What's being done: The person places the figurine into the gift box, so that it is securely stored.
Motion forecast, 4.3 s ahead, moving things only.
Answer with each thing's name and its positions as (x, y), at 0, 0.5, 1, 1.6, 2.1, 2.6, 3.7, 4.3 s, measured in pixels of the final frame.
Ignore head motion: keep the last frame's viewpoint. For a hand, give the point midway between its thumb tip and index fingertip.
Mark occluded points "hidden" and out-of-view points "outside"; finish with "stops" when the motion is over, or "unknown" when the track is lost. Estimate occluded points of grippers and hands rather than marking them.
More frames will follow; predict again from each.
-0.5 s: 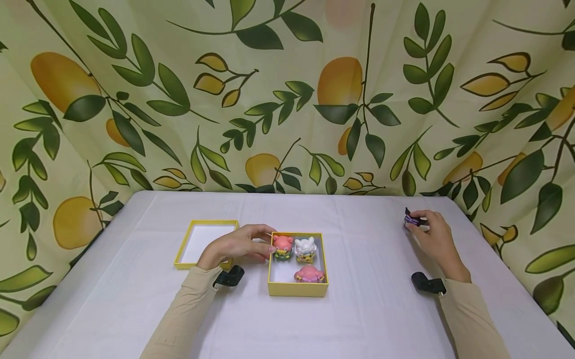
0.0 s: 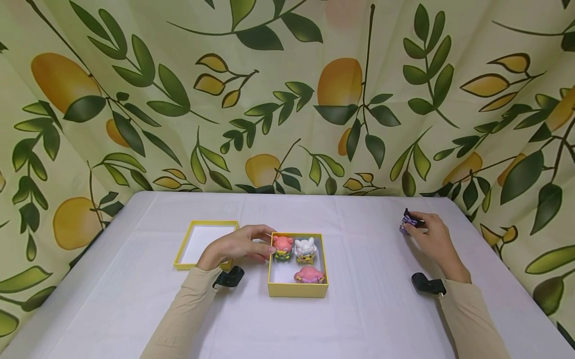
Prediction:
black and purple figurine: (410, 221) (409, 222) (407, 221) (402, 219) (396, 217) (389, 218) (371, 219) (365, 221)
right hand: (415, 219) (411, 223) (408, 221) (402, 219) (397, 216) (390, 217) (371, 219) (365, 223)

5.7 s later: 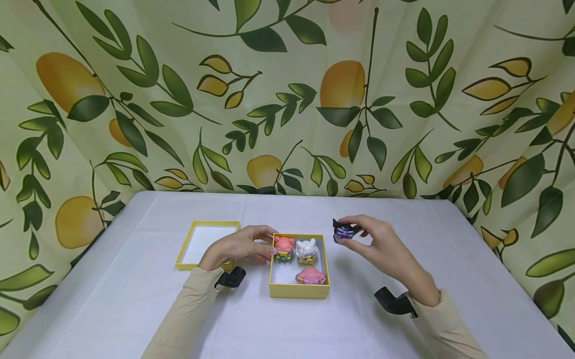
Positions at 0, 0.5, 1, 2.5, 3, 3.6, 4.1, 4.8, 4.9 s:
black and purple figurine: (344, 231) (333, 237) (325, 242) (287, 262) (285, 267) (285, 268) stops
right hand: (343, 235) (332, 240) (324, 246) (285, 267) (282, 273) stops

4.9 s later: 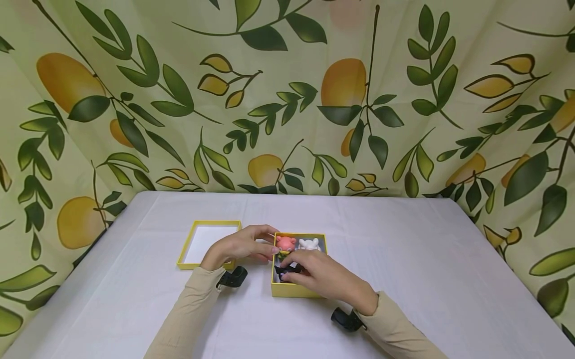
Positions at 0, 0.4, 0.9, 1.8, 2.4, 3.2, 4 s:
left hand: (282, 247) (282, 246) (282, 246) (273, 224) (279, 200) (276, 188) (237, 212)
right hand: (283, 276) (283, 276) (288, 270) (324, 223) (344, 204) (331, 197) (263, 219)

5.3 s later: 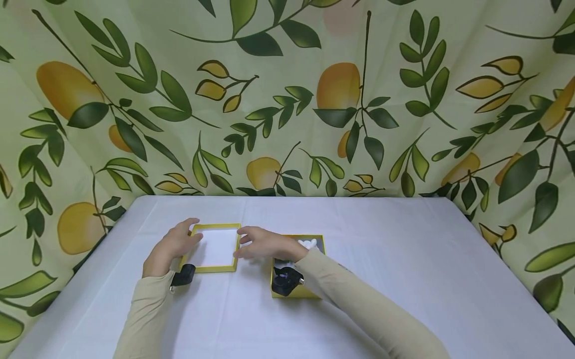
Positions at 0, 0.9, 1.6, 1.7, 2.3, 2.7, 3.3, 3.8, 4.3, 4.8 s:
yellow box lid: (211, 247) (217, 241) (224, 225) (226, 225) (246, 217) (261, 217) (279, 218) (291, 214) (299, 225) (304, 237)
left hand: (199, 229) (195, 223) (201, 207) (202, 206) (219, 202) (235, 203) (251, 208) (262, 215) (270, 229) (275, 243)
right hand: (236, 245) (243, 246) (252, 222) (255, 221) (275, 213) (290, 214) (308, 217) (320, 217) (327, 222) (329, 229)

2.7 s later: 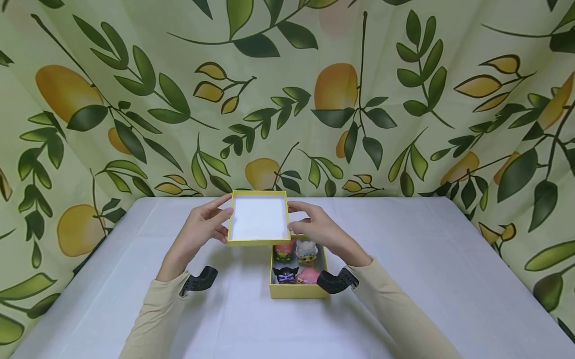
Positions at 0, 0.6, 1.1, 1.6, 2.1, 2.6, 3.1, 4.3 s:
yellow box lid: (259, 217) (277, 219) (288, 215) (296, 226) (301, 237) (301, 247) (300, 253) (299, 258)
left hand: (233, 204) (249, 209) (260, 215) (268, 229) (273, 244) (274, 250) stops
right hand: (289, 215) (306, 217) (318, 217) (325, 223) (328, 229) (328, 240) (326, 244) (327, 250)

